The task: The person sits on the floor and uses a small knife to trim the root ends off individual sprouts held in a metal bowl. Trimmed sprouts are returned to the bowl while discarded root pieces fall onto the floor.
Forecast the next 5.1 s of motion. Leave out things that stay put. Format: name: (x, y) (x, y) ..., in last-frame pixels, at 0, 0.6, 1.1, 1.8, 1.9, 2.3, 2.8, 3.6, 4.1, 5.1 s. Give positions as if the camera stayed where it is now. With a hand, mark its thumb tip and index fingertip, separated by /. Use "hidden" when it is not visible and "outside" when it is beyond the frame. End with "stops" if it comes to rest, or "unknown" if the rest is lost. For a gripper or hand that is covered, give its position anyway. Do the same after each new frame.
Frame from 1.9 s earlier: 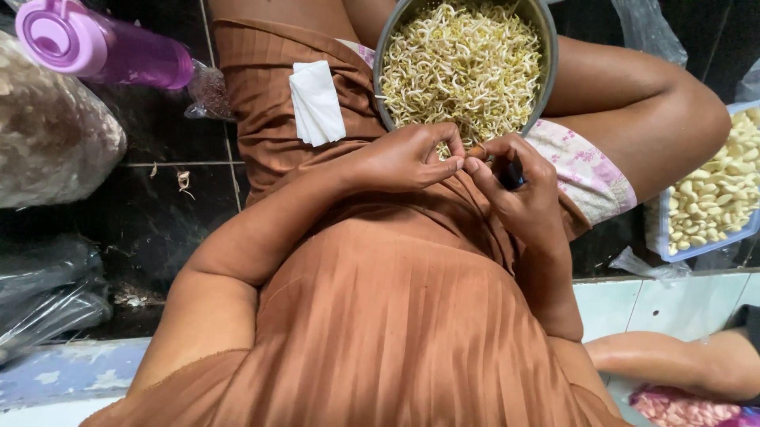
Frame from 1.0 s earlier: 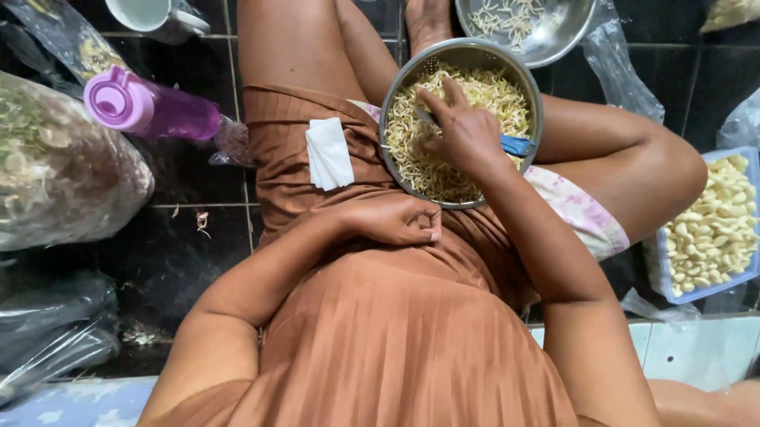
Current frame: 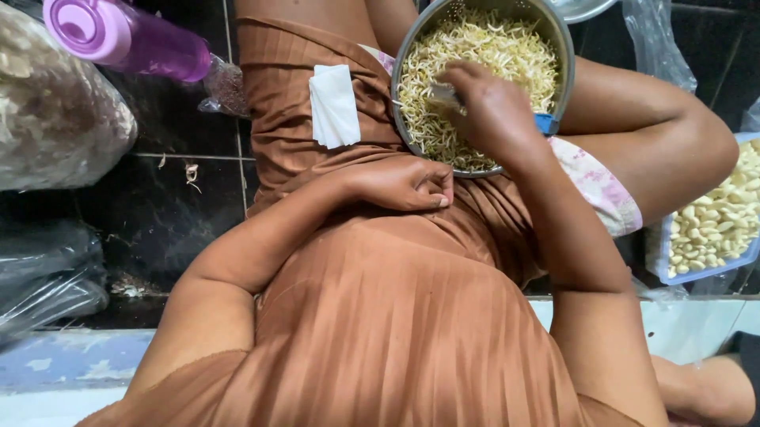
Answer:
small knife with blue handle: (505, 111) (494, 111) (511, 108) (551, 87) (501, 84) (476, 69) (477, 76) (579, 129) (543, 184) (507, 200)
left hand: (444, 202)/(444, 201) (448, 204)/(449, 201) (446, 200)/(446, 196) (447, 197)/(446, 195) (444, 195)/(447, 194) (442, 194)/(443, 193) (444, 192)/(444, 190) (442, 184)/(446, 182) (459, 174)/(463, 175) (470, 175)/(469, 178)
right hand: (435, 111)/(436, 78) (448, 112)/(427, 66) (461, 123)/(454, 74) (532, 83)/(519, 51) (491, 84)/(465, 60) (423, 55)/(421, 33) (426, 59)/(435, 40) (522, 108)/(531, 103) (489, 171)/(492, 160) (475, 196)/(500, 162)

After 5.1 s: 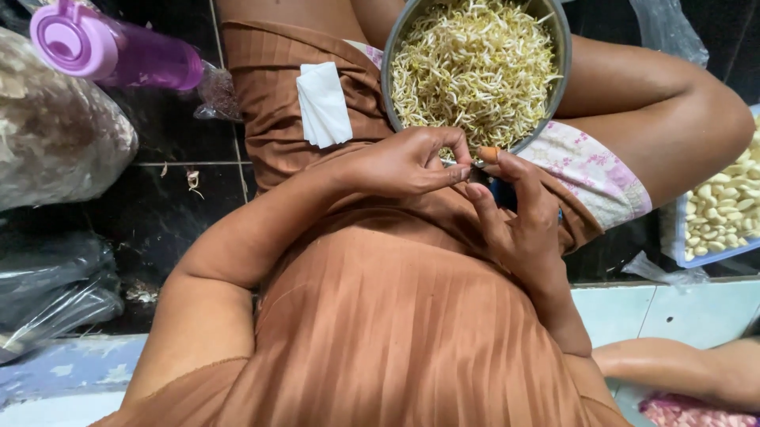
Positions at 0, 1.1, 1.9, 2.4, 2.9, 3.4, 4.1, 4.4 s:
small knife with blue handle: (505, 190) (515, 180) (530, 59) (542, 54) (552, 49) (568, 114) (548, 134) (524, 167)
left hand: (465, 166)/(466, 169) (465, 172)/(466, 171) (439, 205)/(450, 196) (438, 202)/(446, 196) (431, 196)/(442, 191) (434, 191)/(445, 185) stops
right hand: (472, 188)/(495, 150) (465, 169)/(472, 159) (522, 67)/(504, 37) (505, 16)/outside (477, 21)/(475, 16) (488, 77)/(485, 73) (516, 124)/(507, 109) (490, 164)/(485, 150)

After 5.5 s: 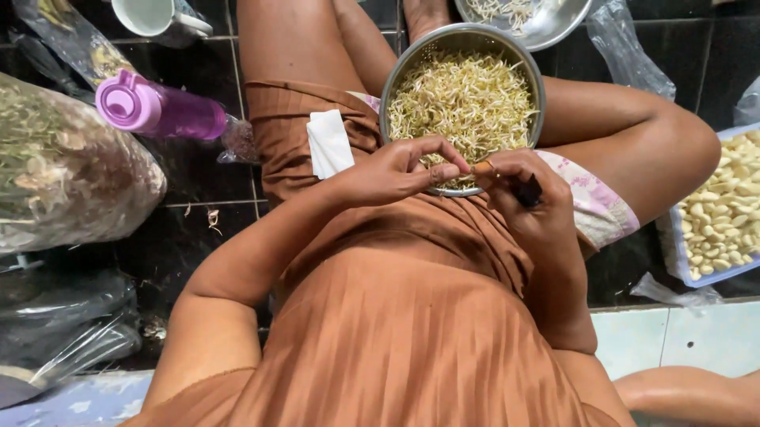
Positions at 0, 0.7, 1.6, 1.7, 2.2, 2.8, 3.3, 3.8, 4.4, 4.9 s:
small knife with blue handle: (526, 190) (488, 216) (482, 198) (482, 197) (508, 197) (524, 198) (534, 200) (485, 211) (503, 209) (491, 213)
left hand: (457, 171)/(468, 170) (457, 175)/(456, 181) (453, 179)/(446, 184) (453, 179)/(449, 184) (455, 182)/(454, 189) (456, 183)/(456, 192) (441, 181)/(441, 189) (442, 186)/(445, 192) (452, 185)/(452, 185) (461, 181)/(460, 181)
right hand: (483, 178)/(488, 175) (509, 189)/(480, 151) (458, 195)/(461, 166) (461, 192)/(460, 170) (509, 173)/(488, 146) (499, 177)/(502, 169) (505, 182)/(514, 167) (445, 202)/(447, 202) (458, 186)/(465, 179) (471, 210)/(482, 170)

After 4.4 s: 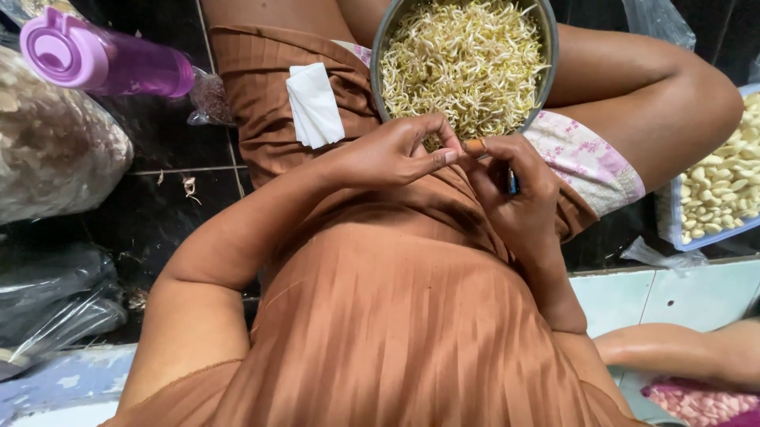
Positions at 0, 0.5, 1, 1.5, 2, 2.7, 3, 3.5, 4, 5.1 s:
small knife with blue handle: (511, 180) (497, 186) (497, 180) (526, 161) (540, 126) (531, 68) (549, 122) (506, 158) (493, 174) (490, 170)
left hand: (454, 152)/(453, 152) (465, 148)/(462, 147) (468, 150)/(469, 153) (460, 146)/(461, 151) (445, 159)/(460, 169) (419, 149)/(434, 164) (428, 137)/(455, 133) (448, 144)/(455, 148) (454, 149)/(458, 152) (448, 159)/(453, 160)
right hand: (461, 154)/(470, 146) (475, 182)/(490, 136) (474, 179)/(489, 147) (507, 149)/(499, 111) (479, 123)/(490, 108) (493, 60)/(492, 47) (487, 122)/(490, 108) (464, 145)/(464, 138) (489, 174)/(480, 125) (470, 162)/(470, 138)

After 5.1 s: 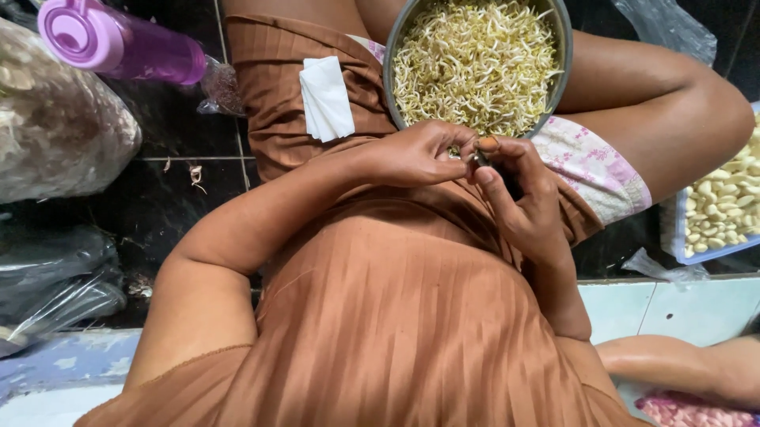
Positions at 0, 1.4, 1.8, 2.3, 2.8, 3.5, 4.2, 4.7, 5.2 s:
small knife with blue handle: (501, 176) (519, 212) (527, 191) (521, 183) (517, 183) (508, 193) (513, 179) (516, 171) (513, 135)
left hand: (459, 162)/(463, 164) (462, 183)/(463, 184) (459, 165)/(468, 162) (463, 157)/(469, 159) (471, 153)/(470, 159) (465, 160)/(463, 163) (458, 168)/(457, 171) (454, 176)/(452, 178) (441, 189)/(450, 191)
right hand: (482, 167)/(483, 142) (488, 197)/(478, 191) (479, 177)/(484, 174) (482, 168)/(489, 162) (543, 190)/(516, 124) (474, 178)/(490, 150) (551, 118)/(530, 101) (455, 169)/(468, 162) (502, 73)/(511, 44)

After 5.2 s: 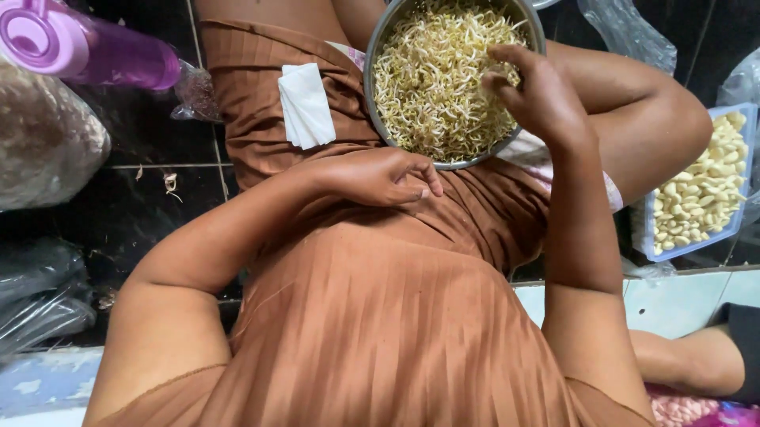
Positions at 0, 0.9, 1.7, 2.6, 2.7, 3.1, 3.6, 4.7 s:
small knife with blue handle: (497, 140) (491, 90) (546, 136) (509, 181) (507, 184) (504, 207) (504, 192) (511, 185)
single bean sprout: hidden hidden (511, 102) (479, 153) (478, 156) (478, 162) (477, 163) (471, 155)
left hand: (427, 195)/(436, 196) (415, 198)/(425, 201) (439, 154)/(456, 150) (469, 161)/(480, 158) (473, 164)/(476, 164) (471, 165)/(470, 167) (467, 163)/(468, 165) (480, 152)/(475, 154)
right hand: (485, 79)/(493, 50) (439, 74)/(436, 57) (498, 110)/(505, 83) (483, 152)/(486, 142) (481, 157)/(484, 143) (539, 204)/(499, 141) (480, 180)/(499, 151) (470, 165)/(470, 163)

